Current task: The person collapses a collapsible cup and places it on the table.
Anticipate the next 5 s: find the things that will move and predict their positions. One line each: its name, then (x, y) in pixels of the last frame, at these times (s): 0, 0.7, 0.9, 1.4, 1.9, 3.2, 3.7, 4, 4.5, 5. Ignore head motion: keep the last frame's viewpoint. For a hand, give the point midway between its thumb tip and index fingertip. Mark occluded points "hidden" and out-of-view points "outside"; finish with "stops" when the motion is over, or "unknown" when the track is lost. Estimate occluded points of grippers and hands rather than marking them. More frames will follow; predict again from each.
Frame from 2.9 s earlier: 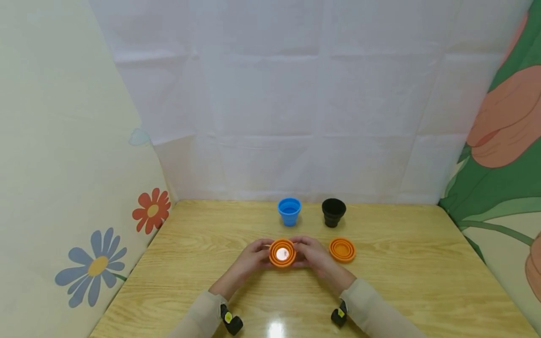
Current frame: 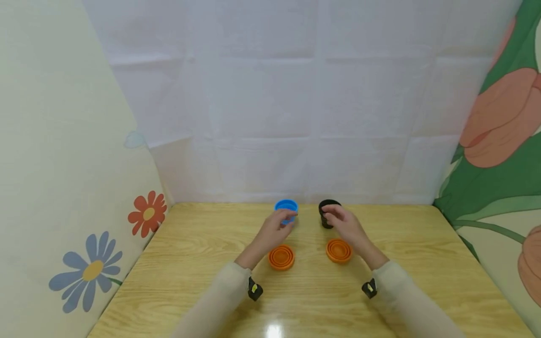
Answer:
black collapsible cup: (328, 212) (328, 212) (328, 212) (330, 213) (329, 212) (318, 248) (312, 263) (312, 266) (312, 273) (313, 274)
left hand: (279, 217) (302, 213) (307, 210) (308, 205) (308, 207) (297, 235) (291, 248) (290, 252) (288, 257) (287, 261)
right hand: (306, 210) (317, 205) (317, 206) (316, 209) (317, 209) (308, 237) (301, 250) (299, 253) (299, 258) (298, 261)

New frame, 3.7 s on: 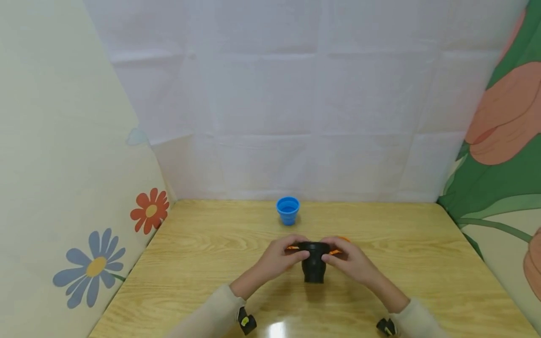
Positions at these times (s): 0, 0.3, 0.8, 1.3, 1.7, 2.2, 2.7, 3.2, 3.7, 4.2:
black collapsible cup: (314, 261) (313, 265) (313, 271) (314, 272) (313, 270) (309, 264) (311, 266) stops
left hand: (292, 246) (291, 250) (290, 255) (288, 259) (288, 260) (286, 254) stops
right hand: (303, 248) (300, 251) (300, 256) stops

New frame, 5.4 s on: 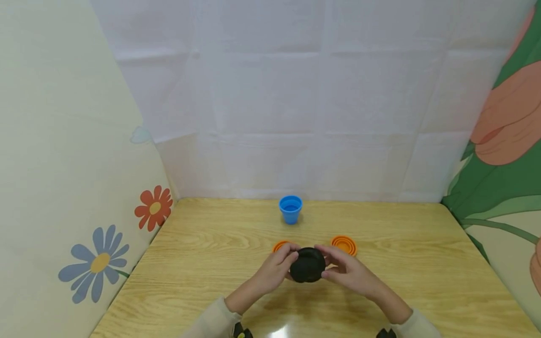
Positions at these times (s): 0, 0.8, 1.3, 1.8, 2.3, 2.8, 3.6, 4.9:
black collapsible cup: (308, 265) (312, 273) (313, 273) (314, 277) (312, 270) stops
left hand: (283, 250) (289, 259) (290, 258) (291, 263) (289, 257) (287, 254) (290, 259) (290, 259)

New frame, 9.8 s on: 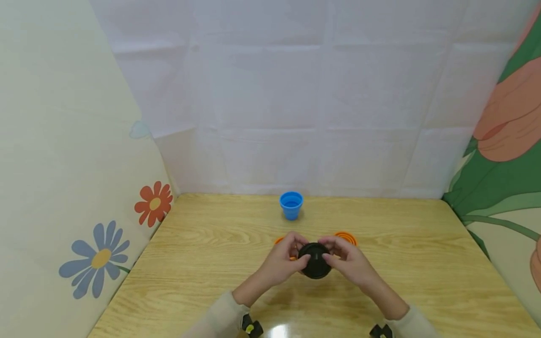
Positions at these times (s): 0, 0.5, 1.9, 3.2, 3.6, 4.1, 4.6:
black collapsible cup: (315, 260) (317, 262) (319, 261) (314, 255) (313, 249) (315, 250) (319, 253)
left hand: (291, 248) (293, 247) (293, 248) (292, 247) (290, 247) (291, 253) (296, 260)

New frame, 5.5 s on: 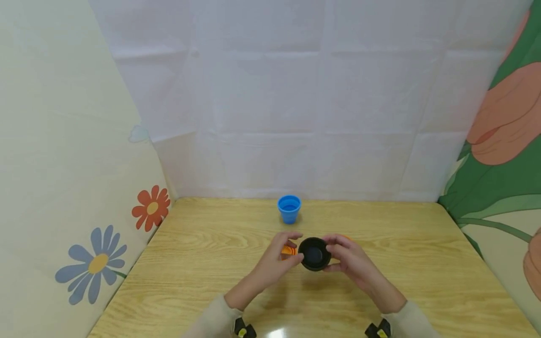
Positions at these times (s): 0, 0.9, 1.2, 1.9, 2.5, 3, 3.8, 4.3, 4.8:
black collapsible cup: (314, 253) (288, 248) (275, 247) (250, 245) (242, 247) (247, 247) stops
left hand: (285, 243) (260, 241) (248, 241) (223, 240) (215, 242) (212, 235) (244, 202) (262, 203) (266, 207)
right hand: (305, 241) (279, 236) (267, 235) (242, 235) (232, 233) (241, 225) (272, 199) (281, 202) (275, 207)

